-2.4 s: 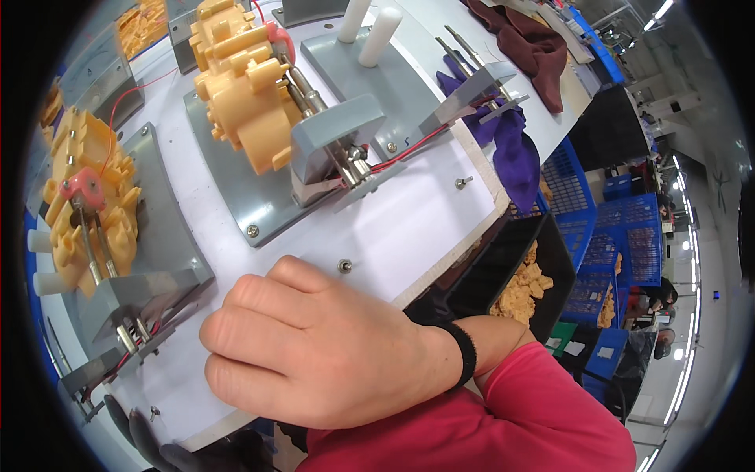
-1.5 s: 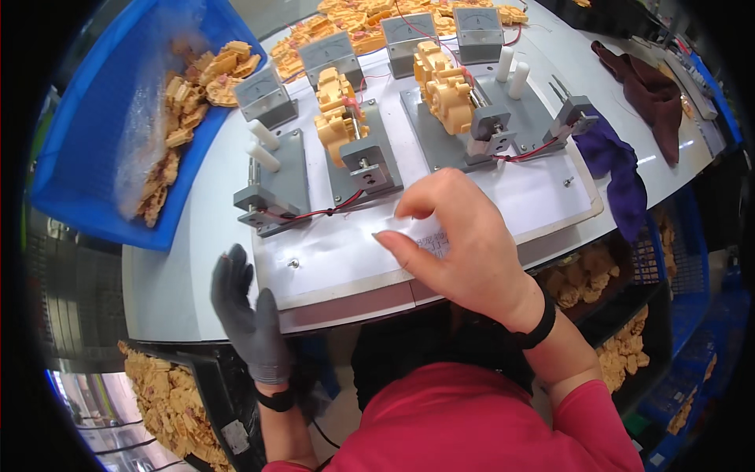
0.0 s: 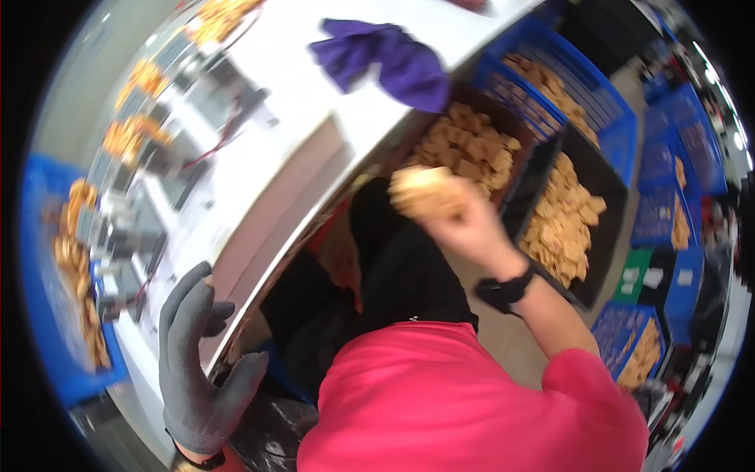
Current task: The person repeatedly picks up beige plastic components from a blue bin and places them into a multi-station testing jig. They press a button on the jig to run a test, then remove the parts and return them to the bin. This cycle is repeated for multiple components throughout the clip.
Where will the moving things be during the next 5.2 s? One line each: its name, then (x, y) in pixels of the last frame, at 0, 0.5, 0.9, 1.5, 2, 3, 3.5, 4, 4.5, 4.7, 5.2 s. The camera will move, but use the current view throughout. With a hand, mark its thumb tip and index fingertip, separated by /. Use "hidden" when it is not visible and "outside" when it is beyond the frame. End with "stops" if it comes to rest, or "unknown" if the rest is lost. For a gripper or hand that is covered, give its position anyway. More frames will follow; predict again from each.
left hand: (253, 362)/(206, 286) (182, 386)/(155, 369) (167, 367)/(157, 350) (173, 381)/(169, 355) unknown
right hand: (434, 215)/(436, 189) (561, 180)/(562, 174) (270, 184)/(247, 168) (258, 196)/(241, 185) (262, 199)/(240, 186) (256, 199)/(236, 191) (255, 199)/(235, 191) (253, 198)/(234, 190) (252, 196)/(237, 185) (252, 194)/(238, 185) (247, 191)/(237, 183)

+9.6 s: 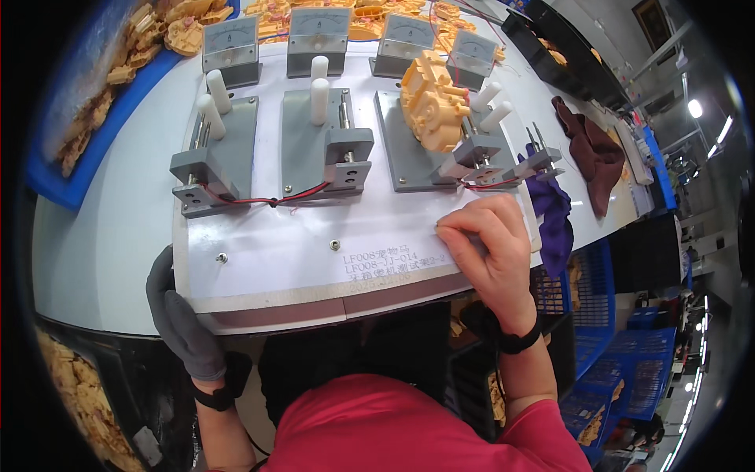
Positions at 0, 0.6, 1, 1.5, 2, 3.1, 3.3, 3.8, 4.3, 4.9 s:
beige plastic gearbox component: (433, 101) (433, 101) (433, 102) (461, 198) (480, 302) hidden hidden hidden hidden hidden
beige plastic gearbox component: hidden hidden hidden hidden hidden (219, 65) (229, 67) (139, 128) (77, 199) (68, 189)
left hand: (166, 293)/(166, 250) (164, 298)/(127, 246) (385, 118)/(472, 80) (375, 116)/(396, 99) (467, 347)/(538, 295) (205, 95)/(210, 47) (229, 93)/(242, 51) (132, 148)/(134, 134) (60, 241)/(90, 190) (63, 211)/(101, 163)
right hand: (443, 232)/(451, 226) (474, 202)/(498, 163) (467, 179)/(484, 142) (430, 187)/(444, 165) (473, 334)/(528, 281) (486, 309)/(486, 303) (468, 322)/(469, 309) (410, 324)/(409, 287) (356, 207)/(376, 137) (356, 210)/(372, 145)

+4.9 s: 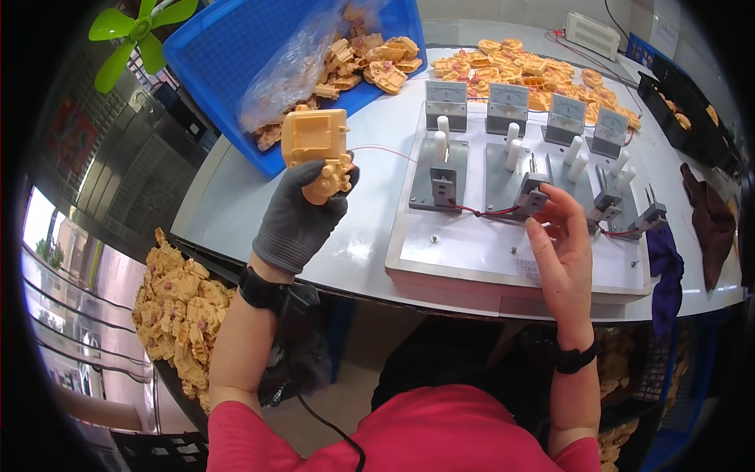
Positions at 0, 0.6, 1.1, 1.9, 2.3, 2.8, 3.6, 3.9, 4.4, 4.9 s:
beige plastic gearbox component: (316, 151) (327, 135) (347, 140) (362, 139) (382, 124) (436, 120) (438, 143) stops
large blue plastic bin: (293, 68) (293, 68) (293, 68) (293, 68) (293, 68) (293, 68) (293, 68) (280, 54) (291, 52) (273, 67)
left hand: (310, 162)/(343, 148) (295, 146)/(347, 141) (323, 164)/(338, 143) (339, 179)/(337, 139) (371, 153)/(365, 121) (421, 149)/(442, 122) (292, 109)/(284, 82) (233, 91)/(188, 87) (243, 112)/(212, 97) (286, 157)/(286, 161)
right hand: (530, 228)/(545, 188) (527, 230)/(543, 186) (522, 233)/(540, 186) (430, 224)/(443, 181) (428, 234)/(436, 197) (427, 237)/(437, 197) (439, 252)/(450, 212) (447, 258)/(457, 217) (499, 121)/(466, 45) (192, 37)/(178, 28)

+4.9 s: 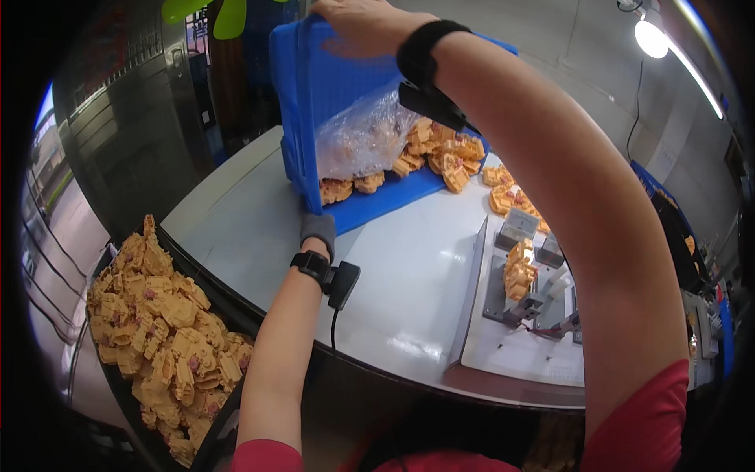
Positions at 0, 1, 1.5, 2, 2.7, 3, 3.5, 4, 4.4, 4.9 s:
beige plastic gearbox component: hidden hidden (431, 353) (427, 322) (429, 320) (429, 320) (429, 320) (429, 320) (429, 320) (416, 304)
large blue plastic bin: (372, 118) (357, 133) (351, 150) (343, 172) (394, 120) stops
clear plastic bag: (363, 136) (363, 136) (363, 136) (363, 136) (411, 144) (435, 165) (419, 126) (422, 154) stops
left hand: (328, 210)/(321, 212) (344, 215)/(326, 213) (414, 341)/(384, 266) (412, 308)/(376, 254) (362, 147)/(347, 125) (432, 202)/(449, 161) (356, 85)/(338, 80) (385, 182)/(380, 161) (429, 290)/(426, 269) (411, 325)/(406, 293)
right hand: (331, 34)/(316, 10) (373, 19)/(365, 8) unknown

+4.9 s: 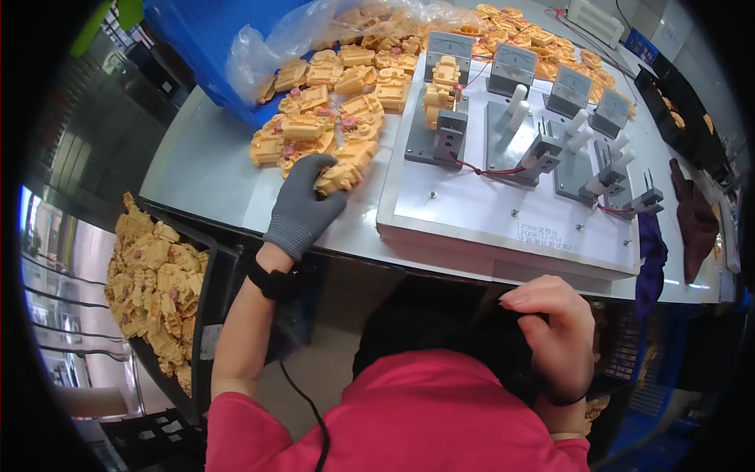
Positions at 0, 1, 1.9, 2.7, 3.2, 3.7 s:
beige plastic gearbox component: (347, 168) (374, 183) (377, 190) (550, 80) (508, 75) (519, 104)
left hand: (343, 193)/(331, 158) (332, 195)/(374, 185) (346, 197)/(392, 187) (567, 88)/(547, 41) (528, 77)/(504, 43) (535, 112)/(517, 86)
right hand: (515, 320)/(514, 302) (569, 224)/(578, 189) (535, 191)/(549, 150) (532, 194)/(540, 172) (530, 203)/(539, 173) (530, 203)/(542, 172)

